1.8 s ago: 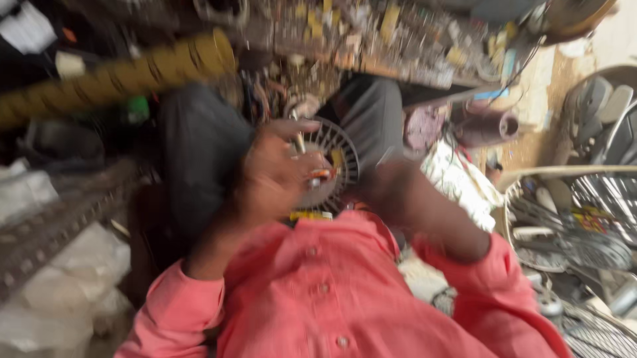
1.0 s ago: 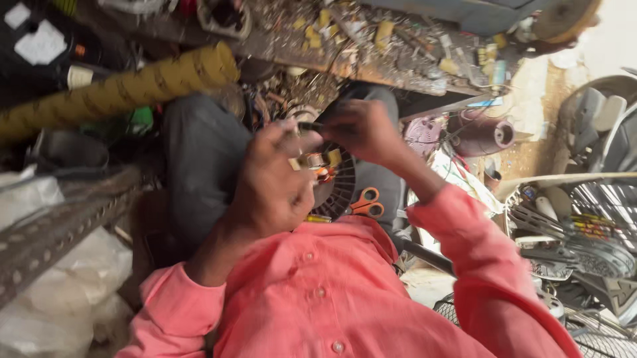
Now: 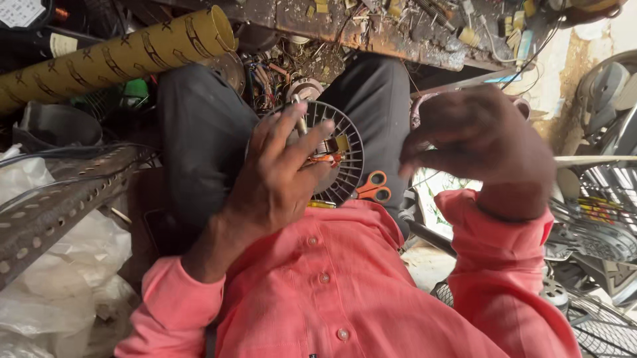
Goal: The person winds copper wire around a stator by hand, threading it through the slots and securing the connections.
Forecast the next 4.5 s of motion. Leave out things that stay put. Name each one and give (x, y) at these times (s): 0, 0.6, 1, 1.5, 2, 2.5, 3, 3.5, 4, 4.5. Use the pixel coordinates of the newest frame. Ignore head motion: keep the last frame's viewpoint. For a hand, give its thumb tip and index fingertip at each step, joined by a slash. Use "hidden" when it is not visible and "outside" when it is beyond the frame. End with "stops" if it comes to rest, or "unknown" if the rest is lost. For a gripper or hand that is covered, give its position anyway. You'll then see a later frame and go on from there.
thin copper wire: (400, 167) (329, 179) (332, 95) (330, 138) (288, 109) (325, 136) (307, 114) (320, 113) (317, 110) (295, 164)
fan stator with shaft: (317, 155) (305, 149) (338, 167) (343, 156) (309, 167) (337, 163) (345, 169) (338, 167) (327, 167) (287, 171)
left hand: (315, 171)/(319, 164) (299, 128)/(302, 122) (326, 127)/(323, 118) (311, 172)/(317, 165) (283, 130)/(286, 120) (316, 184)/(319, 173) (337, 181)/(339, 161) (332, 181)/(333, 152) (294, 163)/(291, 147) (262, 152)/(269, 143)
right hand: (403, 157)/(409, 149) (344, 186)/(334, 175) (335, 103)/(339, 92) (338, 155)/(333, 145) (297, 151)/(310, 141) (326, 146)/(322, 140) (306, 123)/(310, 112) (319, 117)/(325, 109) (318, 107)/(322, 98) (306, 205)/(312, 197)

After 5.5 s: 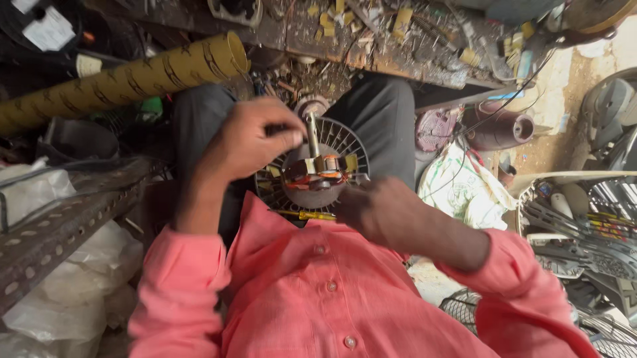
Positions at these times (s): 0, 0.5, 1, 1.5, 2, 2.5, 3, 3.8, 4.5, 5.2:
thin copper wire: (336, 199) (329, 125) (325, 127) (333, 202) (328, 111) (364, 151) (341, 202) (350, 147) (329, 122) (341, 107)
left hand: (310, 145)/(311, 139) (320, 144)/(314, 136) (325, 157)/(326, 146) (319, 143)/(317, 136) (323, 153)/(321, 144) (328, 186)/(336, 174) (320, 159)/(318, 150) (332, 175)/(337, 167) (332, 156)/(333, 147) (333, 141)/(324, 134)
right hand: (350, 202)/(359, 200) (334, 136)/(340, 131) (333, 121)/(333, 112) (346, 214)/(348, 207) (332, 112)/(333, 106) (359, 162)/(362, 154) (362, 200)/(353, 196) (353, 147)/(353, 141) (334, 121)/(335, 113) (345, 121)/(352, 102)

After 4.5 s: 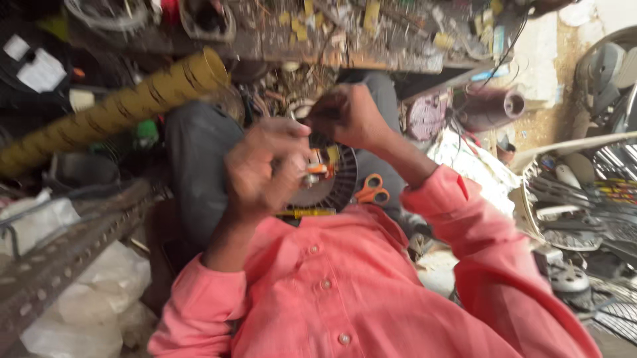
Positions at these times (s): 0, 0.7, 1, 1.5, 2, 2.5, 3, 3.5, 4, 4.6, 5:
thin copper wire: (309, 121) (319, 105) (321, 190) (312, 141) (329, 117) (347, 137) (319, 158) (308, 157) (315, 159) (327, 190) (333, 166)
fan stator with shaft: (313, 164) (313, 164) (313, 164) (296, 172) (320, 177) (317, 173) (316, 177) (314, 175) (311, 175) (298, 180) (298, 180)
left hand: (310, 154)/(310, 146) (313, 139)/(304, 134) (300, 170)/(292, 157) (295, 199)/(296, 183) (326, 187)/(329, 172) (324, 172)/(325, 165) (296, 178)/(295, 172) (301, 179)/(295, 162) (297, 179)/(294, 164) (282, 163)/(288, 155) (298, 189)/(309, 177)
right hand: (313, 119)/(313, 112) (324, 118)/(329, 98) (333, 216)/(324, 210) (313, 148)/(311, 142) (335, 133)/(338, 113) (350, 141)/(353, 131) (335, 171)/(320, 156) (321, 176)/(299, 161) (320, 172)/(311, 163) (328, 231)/(342, 223) (339, 189)/(332, 177)

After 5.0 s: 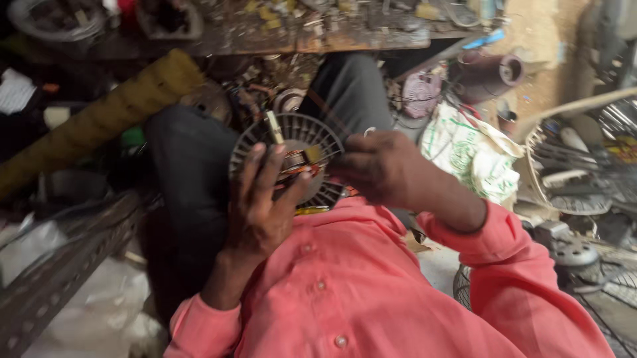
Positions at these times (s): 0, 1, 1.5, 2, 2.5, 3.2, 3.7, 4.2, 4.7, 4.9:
thin copper wire: (328, 159) (338, 135) (320, 202) (296, 128) (295, 105) (301, 106) (318, 124) (331, 197) (297, 107) (335, 184)
fan stator with shaft: (295, 167) (295, 167) (295, 167) (292, 175) (294, 177) (291, 183) (290, 174) (290, 174) (292, 181) (291, 165)
left hand: (294, 185)/(305, 172) (306, 189)/(305, 169) (269, 163)/(264, 144) (291, 145)/(289, 135) (292, 140)/(285, 134) (298, 132)/(291, 127) (306, 185)/(298, 179) (275, 152)/(277, 141) (296, 142)/(288, 135) (284, 162)/(284, 142)
right hand: (337, 183)/(328, 171) (342, 148)/(337, 140) (333, 211)/(330, 204) (305, 142)/(314, 134) (298, 107)/(298, 101) (305, 107)/(309, 107) (320, 122)/(325, 112) (349, 195)/(339, 192) (308, 116)/(310, 110) (344, 187)/(342, 182)

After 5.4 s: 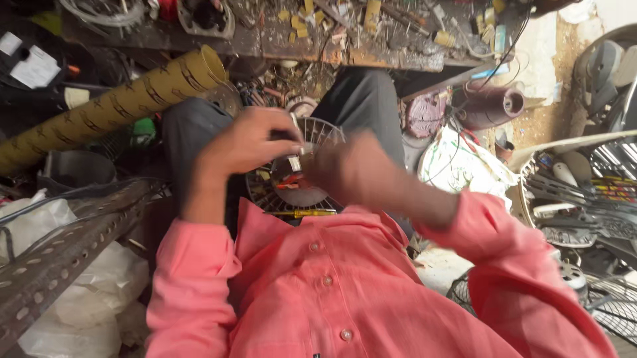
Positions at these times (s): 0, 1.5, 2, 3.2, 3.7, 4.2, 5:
thin copper wire: (305, 165) (346, 153) (329, 204) (321, 195) (304, 152) (311, 105) (310, 191)
left hand: (295, 146)/(294, 141) (308, 179)/(309, 167) (305, 162)/(306, 155) (291, 150)/(294, 142) (303, 151)/(301, 144) (310, 141)/(304, 136) (289, 149)/(288, 140)
right hand: (327, 174)/(330, 173) (343, 167)/(343, 161) (346, 200)/(337, 195) (335, 193)/(337, 188) (318, 167)/(311, 166) (310, 97)/(313, 94) (322, 192)/(324, 183)

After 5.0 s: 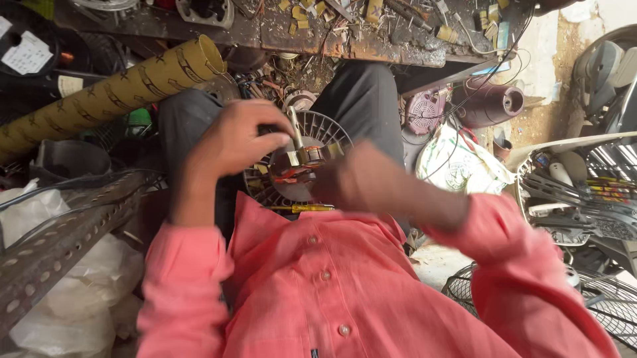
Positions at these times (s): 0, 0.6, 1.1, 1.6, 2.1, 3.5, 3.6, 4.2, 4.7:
thin copper wire: (313, 181) (310, 170) (311, 101) (308, 113) (353, 128) (372, 104) (384, 104) (312, 144) (347, 106)
left hand: (291, 137)/(291, 127) (302, 135)/(300, 125) (306, 130)/(300, 124) (295, 138)/(295, 132) (321, 169)/(321, 144) (327, 170)/(325, 161) (331, 186)/(329, 176) (303, 132)/(296, 124) (306, 153)/(300, 140)
right hand: (324, 183)/(327, 173) (337, 153)/(328, 144) (311, 117)/(318, 104) (315, 113)/(319, 108) (354, 144)/(351, 136) (371, 103)/(389, 95) (378, 103)/(397, 93) (322, 152)/(329, 150) (351, 102)/(351, 100)

